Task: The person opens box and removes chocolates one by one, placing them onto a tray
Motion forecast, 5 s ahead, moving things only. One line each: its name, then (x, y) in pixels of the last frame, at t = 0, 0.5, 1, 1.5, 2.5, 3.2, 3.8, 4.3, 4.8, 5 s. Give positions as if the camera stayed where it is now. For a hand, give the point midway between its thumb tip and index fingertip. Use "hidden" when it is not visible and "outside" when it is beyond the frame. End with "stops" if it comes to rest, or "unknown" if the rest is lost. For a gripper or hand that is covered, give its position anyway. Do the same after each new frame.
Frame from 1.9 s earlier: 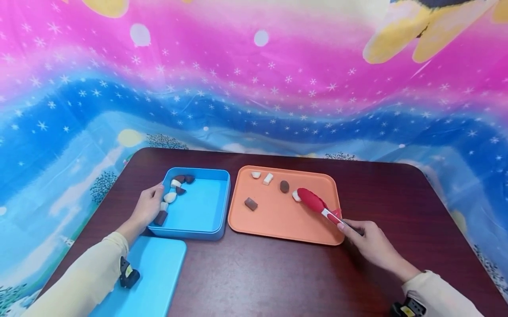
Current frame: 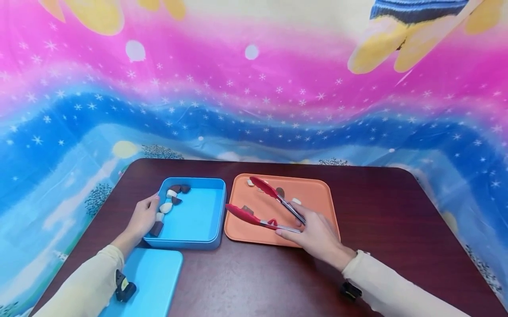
red-tipped metal tongs: (270, 210) (249, 208) (231, 213) (219, 215) (200, 220) (190, 222) stops
right hand: (285, 216) (263, 214) (246, 223) (234, 222) (208, 223) (199, 225) stops

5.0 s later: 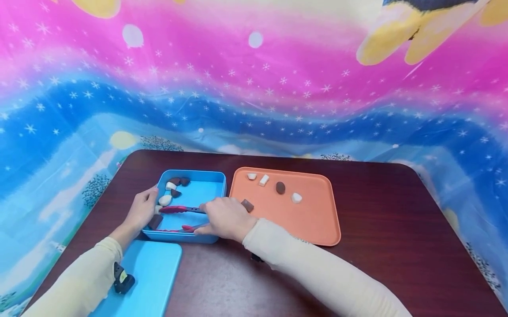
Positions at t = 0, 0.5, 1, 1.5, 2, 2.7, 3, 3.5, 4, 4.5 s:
red-tipped metal tongs: (188, 219) (190, 221) (199, 214) (209, 208) (223, 206) (254, 210) (265, 205) (282, 201) (295, 203) (311, 202)
brown rectangular chocolate: (155, 222) (154, 224) (164, 210) (172, 200) (186, 193) (217, 192) (229, 187) (247, 181) (263, 182) (280, 179)
right hand: (199, 224) (199, 224) (211, 217) (221, 214) (239, 220) (266, 218) (277, 214) (293, 207) (309, 212) (326, 212)

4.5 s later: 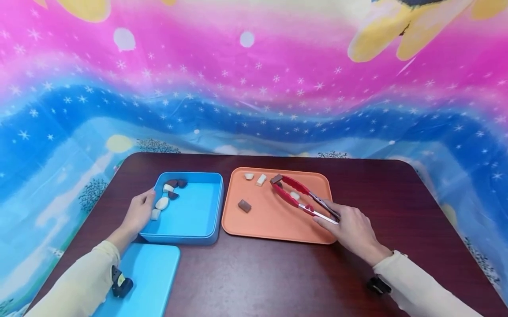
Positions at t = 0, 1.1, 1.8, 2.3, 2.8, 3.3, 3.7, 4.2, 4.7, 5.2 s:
red-tipped metal tongs: (308, 201) (306, 220) (305, 219) (301, 215) (286, 207) (268, 200) (253, 200) (225, 204) (214, 208) (202, 203)
brown rectangular chocolate: (276, 179) (269, 202) stops
right hand: (322, 211) (318, 227) (316, 225) (311, 221) (297, 213) (278, 206) (261, 209) (236, 213) (223, 211) (212, 207)

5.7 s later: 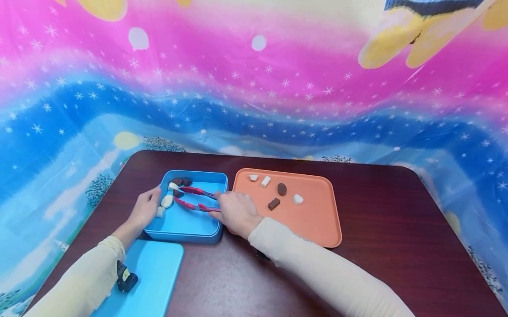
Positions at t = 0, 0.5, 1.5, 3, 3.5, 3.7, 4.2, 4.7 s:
red-tipped metal tongs: (203, 201) (203, 201) (217, 199) (267, 213) (292, 211) (300, 211) (313, 208) (329, 207)
dark triangular chocolate: (179, 194) (176, 192) (181, 183) (235, 193) (257, 188) (266, 188) (280, 185) (298, 181)
right hand: (214, 208) (214, 210) (228, 208) (282, 222) (306, 222) (315, 222) (328, 221) (343, 218)

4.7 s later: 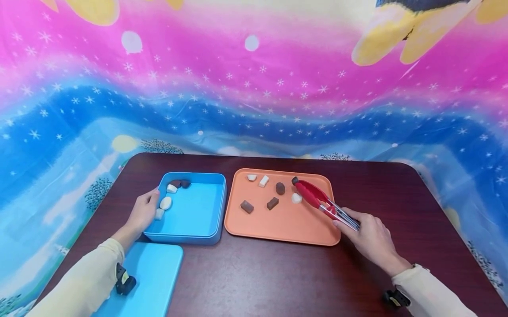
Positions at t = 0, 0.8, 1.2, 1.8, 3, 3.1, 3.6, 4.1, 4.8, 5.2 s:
red-tipped metal tongs: (327, 205) (332, 207) (330, 206) (314, 207) (251, 213) (247, 213) (228, 210) (213, 213) (197, 215) (191, 216)
right hand: (341, 216) (347, 217) (343, 214) (326, 214) (264, 219) (259, 217) (240, 220) (222, 217) (206, 218) (200, 220)

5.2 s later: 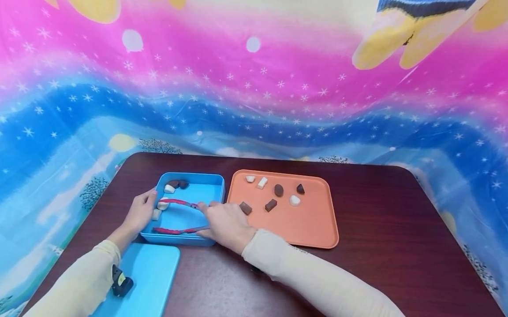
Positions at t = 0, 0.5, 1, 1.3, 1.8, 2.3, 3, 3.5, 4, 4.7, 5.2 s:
red-tipped metal tongs: (189, 217) (187, 219) (187, 219) (190, 217) (189, 220) (195, 216) (211, 215) (226, 211) (246, 211) (272, 210) (288, 214)
white rectangular chocolate: (156, 214) (156, 214) (156, 214) (158, 212) (159, 215) (165, 210) (176, 201) (192, 196) (213, 193) (240, 190) (255, 193)
right hand: (198, 221) (196, 223) (197, 224) (200, 222) (198, 225) (206, 222) (223, 221) (239, 217) (258, 220) (284, 219) (302, 223)

